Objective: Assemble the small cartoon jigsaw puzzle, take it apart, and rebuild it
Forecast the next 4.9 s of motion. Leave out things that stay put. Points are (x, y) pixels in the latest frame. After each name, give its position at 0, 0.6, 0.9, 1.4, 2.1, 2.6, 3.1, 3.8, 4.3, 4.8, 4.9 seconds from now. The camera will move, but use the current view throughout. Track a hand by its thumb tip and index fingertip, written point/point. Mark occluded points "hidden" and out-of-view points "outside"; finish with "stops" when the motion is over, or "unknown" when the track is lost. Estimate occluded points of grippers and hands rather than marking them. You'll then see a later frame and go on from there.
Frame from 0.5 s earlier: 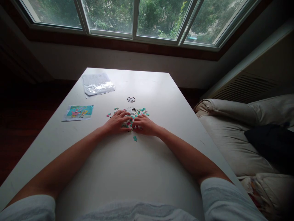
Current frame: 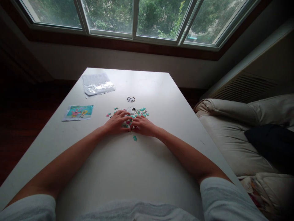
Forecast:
left hand: (130, 129)/(133, 119) (120, 114)/(123, 111) (120, 115)/(122, 112) (122, 116)/(123, 112) (123, 119)/(125, 113) (124, 122)/(128, 116) (123, 117)/(125, 113) (114, 122)/(119, 112) (113, 121)/(117, 112) (117, 123)/(115, 121) (117, 122)/(114, 121)
right hand: (133, 130)/(132, 130) (136, 126)/(134, 127) (135, 125)/(132, 123) stops

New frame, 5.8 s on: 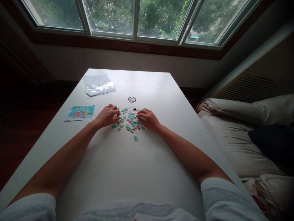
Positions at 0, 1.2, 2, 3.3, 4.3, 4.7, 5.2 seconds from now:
left hand: (120, 118)/(118, 118) (123, 121)/(123, 121) (121, 118)/(123, 119) (121, 116)/(123, 109) (130, 126)/(131, 112) (130, 129)/(133, 115) (129, 127)/(132, 115)
right hand: (139, 118)/(136, 118) (143, 115)/(141, 115) (143, 116)/(141, 115) (142, 116)/(141, 115) (136, 119)/(136, 110) stops

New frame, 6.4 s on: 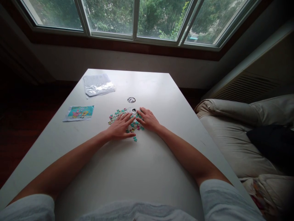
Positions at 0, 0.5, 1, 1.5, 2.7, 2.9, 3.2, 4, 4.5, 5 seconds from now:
teal jigsaw piece: (135, 139) (131, 134) stops
yellow and black jigsaw piece: hidden hidden hidden hidden (132, 128) (132, 127) (131, 123) (132, 121) (132, 122) (131, 127)
left hand: (135, 135)/(136, 117) (131, 130)/(131, 113) (124, 118)/(125, 110) (122, 115)/(123, 110) (125, 119)/(128, 115) (125, 119)/(128, 117) (129, 122)/(129, 123) (130, 121)/(129, 122) (126, 118)/(126, 120) (120, 122)/(120, 124)
right hand: (136, 119)/(137, 111) (137, 122)/(134, 120) (132, 129)/(131, 128) (132, 127)/(131, 127) (135, 127)/(136, 127) (135, 127)/(134, 127) (135, 125)/(134, 123) (133, 121)/(133, 120) (135, 120)/(133, 120) (132, 123)/(133, 124)

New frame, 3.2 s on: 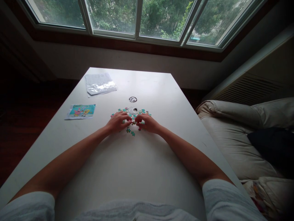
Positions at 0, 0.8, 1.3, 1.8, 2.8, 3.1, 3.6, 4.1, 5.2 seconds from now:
left hand: (131, 122)/(132, 122) (132, 120)/(132, 122) (129, 118)/(129, 119) (122, 121)/(122, 123) (121, 126)/(122, 126) (121, 126)/(121, 126) (120, 127)/(120, 126) (130, 123)/(128, 122) (131, 126)/(133, 127)

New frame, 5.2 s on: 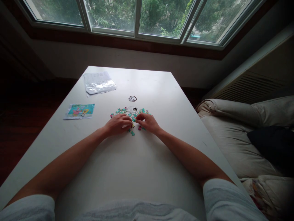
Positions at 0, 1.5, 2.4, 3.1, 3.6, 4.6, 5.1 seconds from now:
left hand: (130, 126)/(132, 127) (131, 128)/(134, 129) (131, 128)/(134, 129) (131, 129)/(135, 127) (132, 130)/(138, 128) (132, 128)/(136, 127) (131, 126)/(135, 127)
right hand: (137, 121)/(136, 121) (135, 123)/(136, 124) (135, 123)/(136, 125) (142, 113)/(140, 113) (142, 115)/(140, 114) (142, 114)/(142, 113) (142, 114)/(140, 114)

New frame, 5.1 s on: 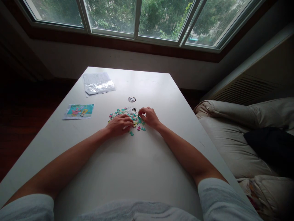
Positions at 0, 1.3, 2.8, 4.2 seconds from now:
small turquoise patterned jigsaw piece: (140, 115) (133, 119) (132, 122) (132, 123)
left hand: (131, 126)/(134, 127) (130, 121)/(132, 120) (128, 122)/(131, 121) (130, 122)/(130, 123)
right hand: (141, 115)/(139, 115) (134, 120)/(135, 119) (133, 127)/(134, 122) (133, 126)/(134, 122)

